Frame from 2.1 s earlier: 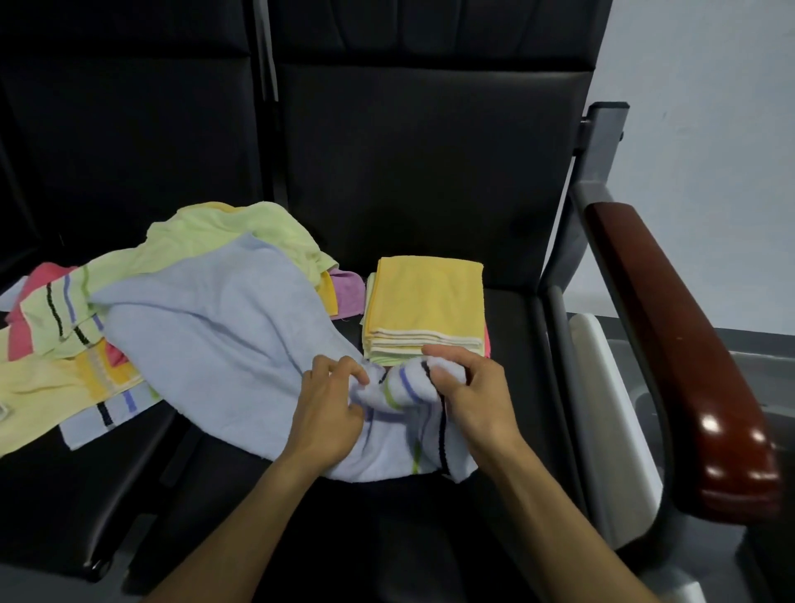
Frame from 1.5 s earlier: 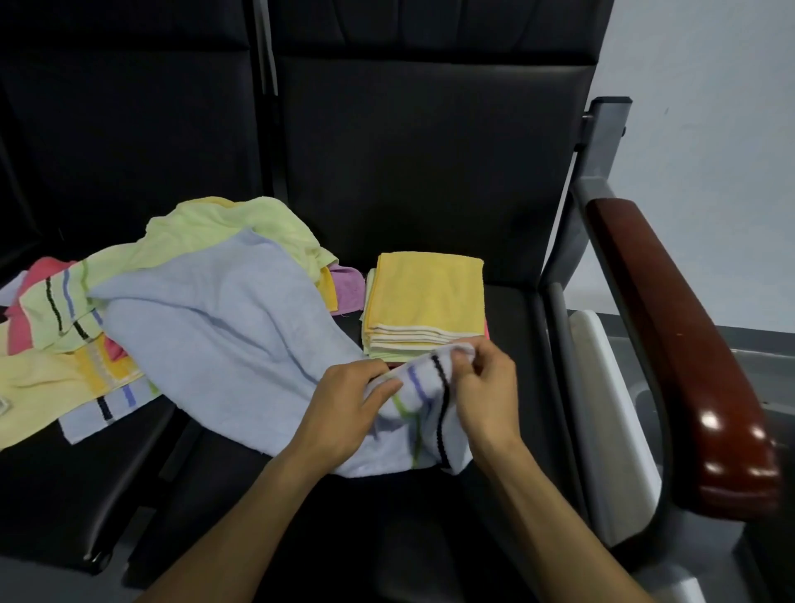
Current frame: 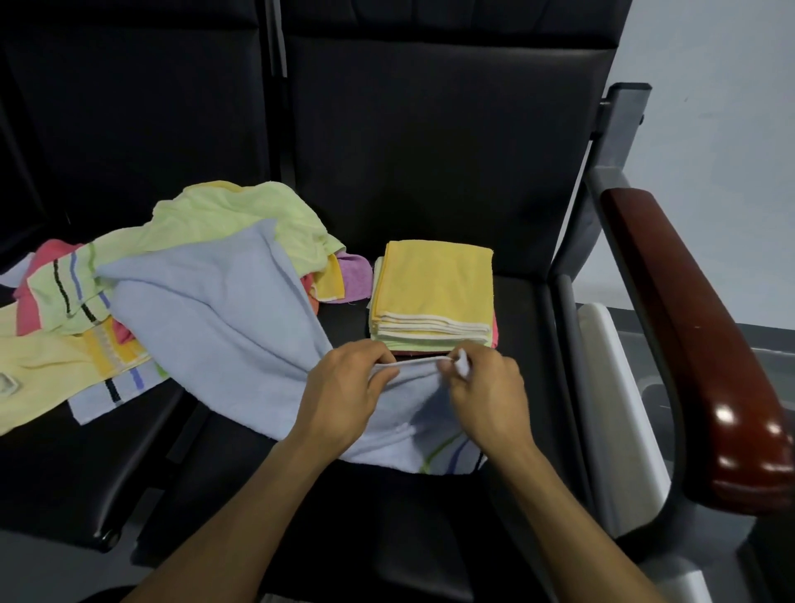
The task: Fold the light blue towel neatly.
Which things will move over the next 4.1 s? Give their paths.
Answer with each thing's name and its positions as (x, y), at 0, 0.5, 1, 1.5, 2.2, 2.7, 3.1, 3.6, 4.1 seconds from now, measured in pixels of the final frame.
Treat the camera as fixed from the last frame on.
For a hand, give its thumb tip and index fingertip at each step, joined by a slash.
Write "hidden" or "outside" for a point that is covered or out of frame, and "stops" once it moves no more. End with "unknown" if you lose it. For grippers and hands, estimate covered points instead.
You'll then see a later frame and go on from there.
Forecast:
light blue striped towel: (267, 346) (280, 357) (300, 382) (380, 407) (388, 411) (388, 421) (386, 416) (389, 421) (378, 429)
left hand: (392, 362)/(387, 370) (411, 372)/(403, 380) (418, 380)/(401, 383) (390, 370)/(376, 371) (376, 366)/(389, 359) (390, 345)/(389, 397) (377, 351)/(364, 356) (390, 348)/(385, 359) (392, 358)/(401, 355)
right hand: (446, 360)/(459, 379) (409, 380)/(411, 374) (422, 359)/(445, 396) (458, 340)/(459, 368) (411, 362)/(425, 344) (423, 362)/(415, 360) (447, 355)/(453, 323) (419, 362)/(422, 357) (417, 370)/(407, 359)

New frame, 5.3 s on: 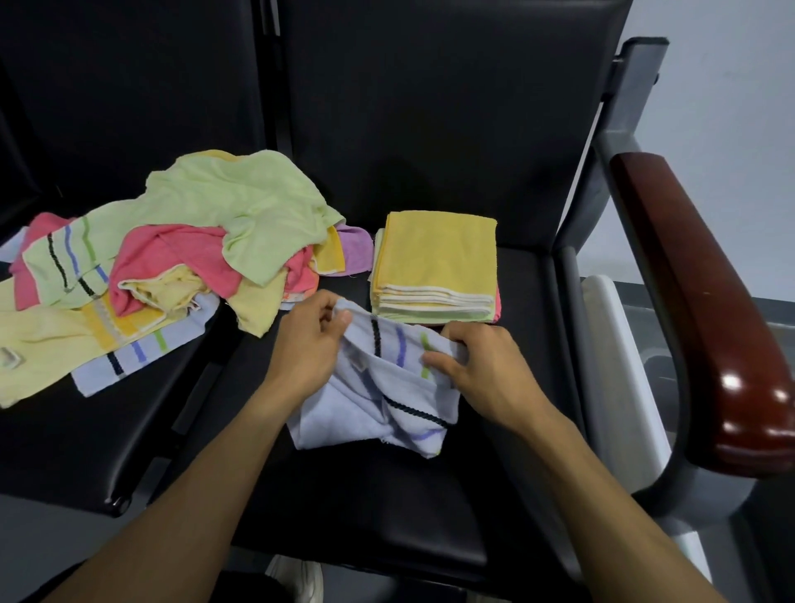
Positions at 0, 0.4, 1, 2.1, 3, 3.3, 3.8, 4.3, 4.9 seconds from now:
light blue striped towel: (373, 379) (371, 376) (369, 373) (365, 369) (363, 363) (364, 361) (382, 343) (385, 291) (320, 437)
left hand: (346, 310)/(342, 323) (303, 309)/(315, 310) (277, 291)/(286, 308) (239, 296)/(251, 314) (225, 290)/(239, 302) (225, 288)/(239, 300) (233, 273)/(247, 278) (24, 36)/(82, 92) unknown
right hand: (424, 350)/(462, 366) (455, 356)/(465, 357) (467, 373)/(477, 372) (482, 358)/(486, 362) (501, 338)/(508, 344) (497, 335)/(499, 331) (539, 294)/(536, 305) outside/(777, 47) unknown

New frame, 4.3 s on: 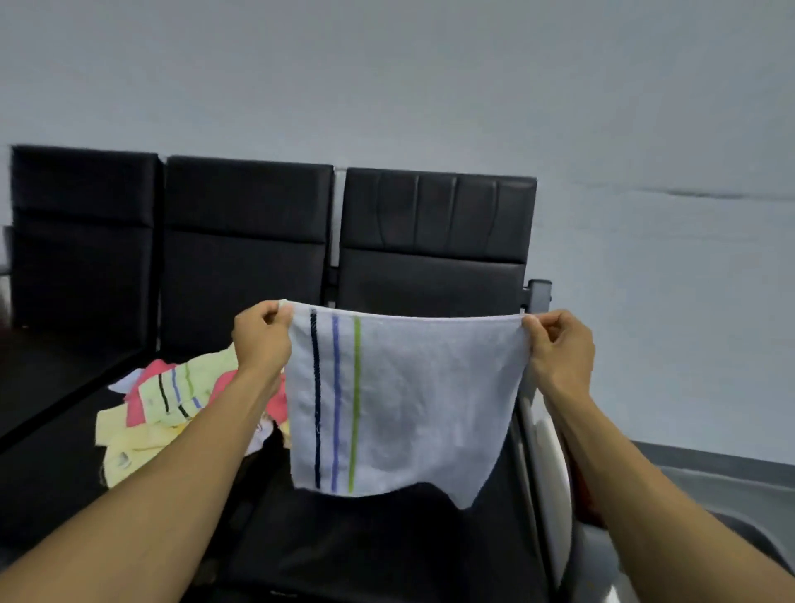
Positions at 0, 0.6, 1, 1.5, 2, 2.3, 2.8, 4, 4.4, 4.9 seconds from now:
light blue striped towel: (404, 400) (393, 427) (399, 498) (400, 530) (408, 536) (403, 540) (405, 549) (402, 565) (401, 568) (390, 566)
left hand: (284, 304)/(294, 320) (236, 283)/(243, 299) (241, 337)/(247, 352) (302, 417)/(303, 434) (340, 417)/(341, 434) (374, 435)/(369, 456) (393, 451)/(390, 459) (396, 485)/(385, 479) (400, 489)/(390, 480) (375, 492)/(365, 481)
right hand: (529, 314)/(527, 323) (567, 305)/(562, 320) (580, 357)/(576, 368) (512, 432)/(512, 441) (491, 433)/(490, 441) (445, 435)/(447, 445) (415, 445)/(415, 453) (413, 482)/(406, 455) (404, 489)/(396, 472) (444, 474)/(432, 467)

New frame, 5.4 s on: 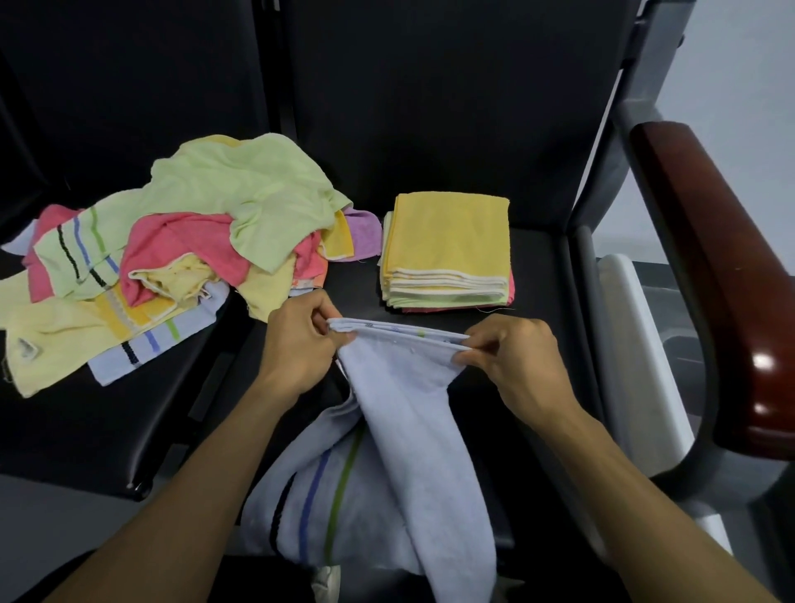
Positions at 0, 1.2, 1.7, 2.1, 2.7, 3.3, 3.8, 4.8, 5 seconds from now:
light blue striped towel: (391, 460) (381, 441) (405, 193) (390, 345) (435, 346) (421, 537) (420, 453) (409, 445) (413, 429)
left hand: (345, 334)/(338, 332) (339, 252)/(349, 258) outside outside outside/(87, 31) (323, 265)/(337, 275) (372, 314)/(373, 330) (372, 370)/(377, 356) (371, 376)/(391, 343)
right hand: (454, 357)/(460, 357) (490, 287)/(496, 296) outside outside unknown

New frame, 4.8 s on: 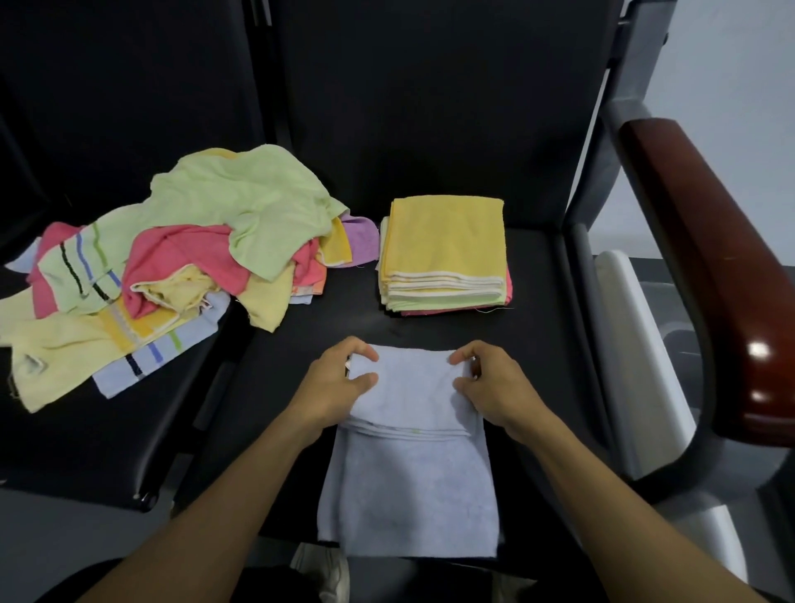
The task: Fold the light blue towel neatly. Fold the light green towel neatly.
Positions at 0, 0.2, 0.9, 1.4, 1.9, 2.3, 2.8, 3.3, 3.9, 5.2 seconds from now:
light blue striped towel: (412, 448) (416, 431) (427, 421) (425, 395) (417, 392) (425, 410) (412, 383) (431, 357) (443, 241) (443, 244)
light green striped towel: (216, 196) (216, 196) (216, 196) (216, 196) (216, 196) (216, 196) (216, 196) (216, 196) (216, 196) (238, 201)
left hand: (374, 374)/(378, 360) (372, 380)/(391, 346) (383, 406)/(403, 353) (386, 386)/(389, 350) (408, 368)/(382, 328) (388, 355)/(379, 328) (377, 330)/(369, 305) (395, 348)/(407, 325) (411, 241)/(403, 218) (252, 267)/(248, 243)
right hand: (460, 376)/(452, 359) (474, 382)/(451, 347) (474, 403)/(450, 352) (478, 388)/(467, 345) (426, 374)/(438, 332) (449, 352)/(462, 333) (463, 346)/(471, 317) (478, 342)/(455, 314) (481, 234)/(478, 217) (279, 292)/(269, 276)

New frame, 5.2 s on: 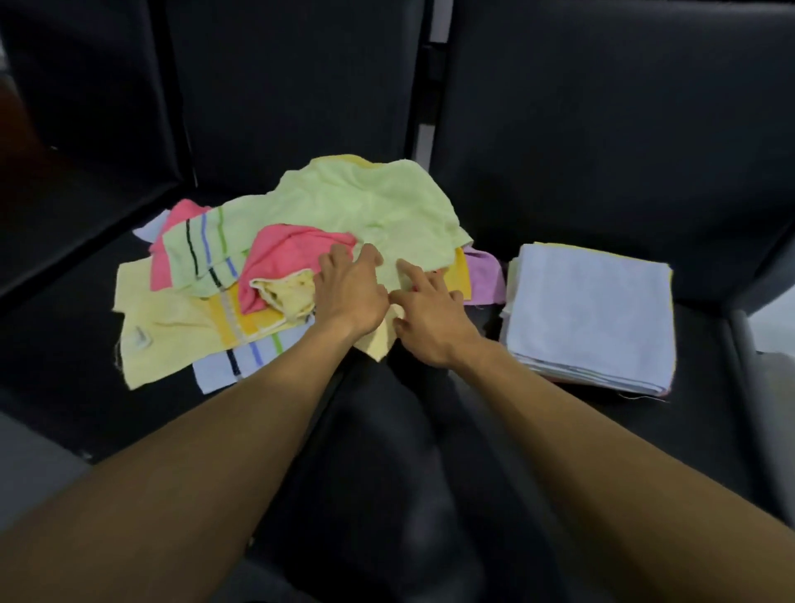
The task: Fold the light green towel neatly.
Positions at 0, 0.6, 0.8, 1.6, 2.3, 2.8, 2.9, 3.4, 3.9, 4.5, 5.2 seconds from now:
light green striped towel: (342, 205) (337, 203) (350, 247) (387, 309) (403, 310) (397, 337) (407, 358) (420, 374) (432, 382) (454, 384) (463, 387)
left hand: (374, 285)/(374, 258) (455, 270)/(467, 266) (578, 314)/(581, 324) (586, 393)/(574, 404) (605, 409)/(600, 420) (618, 415)/(600, 420) (602, 410)/(586, 416) (607, 416)/(595, 432) (613, 422)/(599, 434) (575, 396)/(576, 405) (583, 416)/(595, 390)
right hand: (397, 319)/(387, 298) (494, 275)/(482, 271) (625, 320)/(617, 295) (636, 392)/(629, 392) (603, 418)/(622, 442) (632, 410)/(656, 436) (673, 398)/(689, 418) (623, 425)/(633, 409) (594, 431)/(603, 434) (655, 400)/(662, 392) (622, 398)/(628, 424)

